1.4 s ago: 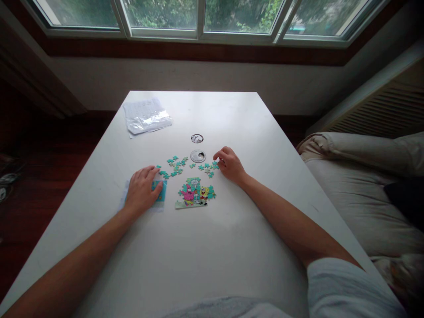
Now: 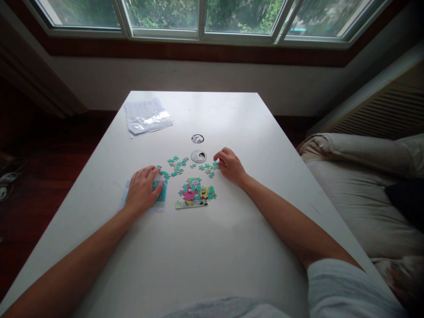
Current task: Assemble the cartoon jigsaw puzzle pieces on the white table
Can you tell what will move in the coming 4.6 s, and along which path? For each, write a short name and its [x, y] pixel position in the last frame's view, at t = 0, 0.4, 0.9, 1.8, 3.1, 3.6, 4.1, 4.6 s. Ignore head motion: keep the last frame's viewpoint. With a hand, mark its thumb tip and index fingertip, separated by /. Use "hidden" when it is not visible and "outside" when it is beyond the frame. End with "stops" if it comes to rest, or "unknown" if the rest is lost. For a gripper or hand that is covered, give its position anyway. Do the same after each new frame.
right hand: [223, 162]/[215, 162] [222, 163]/[214, 162] [223, 162]/[213, 160] [223, 161]/[212, 159] [206, 175]/[206, 171] stops

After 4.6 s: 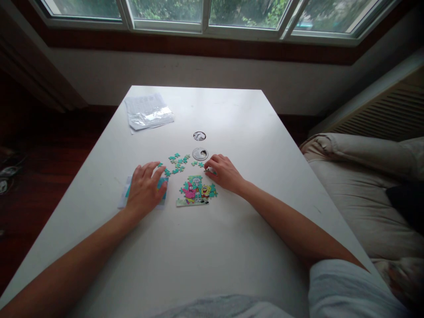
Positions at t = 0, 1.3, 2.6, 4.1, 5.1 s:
partly assembled cartoon jigsaw puzzle: [196, 192] [189, 181] [191, 181] stops
small turquoise jigsaw piece: [207, 170] [198, 181] [204, 181] [208, 185] [208, 185]
left hand: [165, 181]/[167, 168] [180, 204]/[190, 191] [180, 204]/[189, 191] [180, 204]/[189, 191] [181, 205]/[191, 194]
right hand: [208, 172]/[207, 170] [203, 185]/[200, 186] [209, 185]/[205, 188] [222, 171]/[222, 172] [228, 156]/[226, 156]

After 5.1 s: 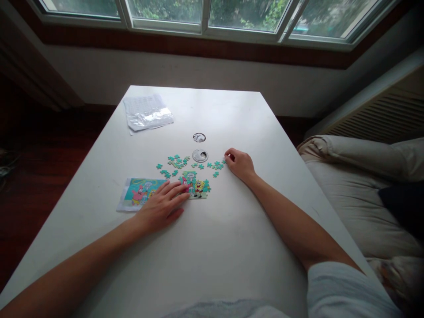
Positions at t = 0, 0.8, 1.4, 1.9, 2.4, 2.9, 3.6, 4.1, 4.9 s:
right hand: [228, 157]/[226, 157] [227, 156]/[225, 156] [218, 173]/[214, 173] [217, 175]/[214, 174] [217, 177]/[217, 177] [220, 178]/[217, 176] [216, 180]/[213, 178] [216, 184]/[215, 184] [220, 186]/[219, 187]

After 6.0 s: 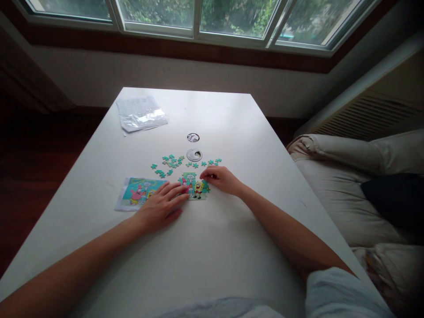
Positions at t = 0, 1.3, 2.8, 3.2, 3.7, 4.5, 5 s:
right hand: [206, 179]/[201, 180] [208, 176]/[202, 179] [212, 175]/[205, 178] [214, 169]/[211, 166] [213, 170]/[211, 166] [212, 171]/[210, 169] [207, 169]/[205, 167]

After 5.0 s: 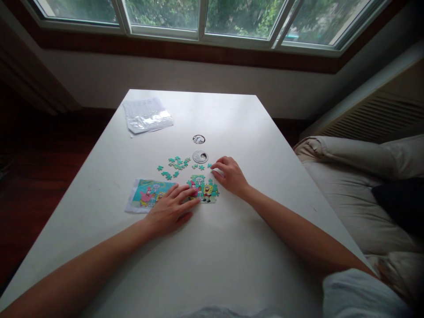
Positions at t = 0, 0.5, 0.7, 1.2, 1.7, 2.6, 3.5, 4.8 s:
small turquoise jigsaw piece: [181, 167] [181, 167] [181, 167] [183, 166] [189, 166] [190, 166] [192, 158] [192, 158]
right hand: [214, 171]/[211, 170] [194, 165]/[191, 166] [189, 166]/[186, 165] [184, 168]/[183, 167] [191, 167]/[188, 166] [192, 167]/[189, 168] [194, 159]/[192, 158] [195, 159]/[192, 155]

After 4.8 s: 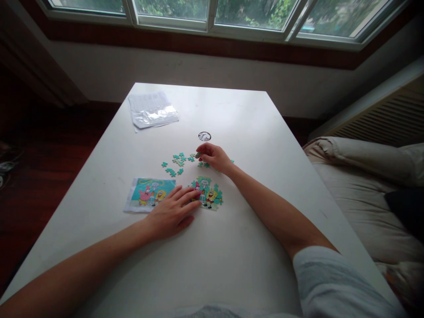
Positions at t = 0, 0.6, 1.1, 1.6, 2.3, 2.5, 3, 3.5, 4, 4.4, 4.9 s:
partly assembled cartoon jigsaw puzzle: [205, 193] [206, 191] [204, 188] [195, 189] [195, 189] [195, 189] [195, 189] [195, 189] [196, 186] stops
small turquoise jigsaw piece: [197, 155] [191, 160] [192, 163] [193, 163] hidden hidden hidden hidden [191, 166] stops
small turquoise jigsaw piece: [181, 163] [181, 163] [181, 163] [181, 163] [180, 162] [179, 162] [179, 161] [178, 160] [192, 160] [201, 162] [202, 161]
left hand: [191, 215]/[202, 204] [194, 221]/[204, 202] [196, 226]/[203, 200] [196, 226]/[203, 198] [197, 222]/[200, 197] [206, 257]/[219, 238] [206, 255]/[217, 230] [205, 254]/[217, 228] [203, 244]/[215, 226] [200, 233]/[210, 215] [198, 227]/[205, 208]
right hand: [201, 157]/[198, 153] [195, 163]/[190, 162] [194, 163]/[190, 164] [194, 164]/[189, 164] [175, 160]/[175, 161] [177, 160]/[177, 158] [178, 161]/[179, 159] [179, 161]/[177, 159] [197, 164]/[192, 162] [205, 164]/[201, 163] [203, 164]/[201, 160]

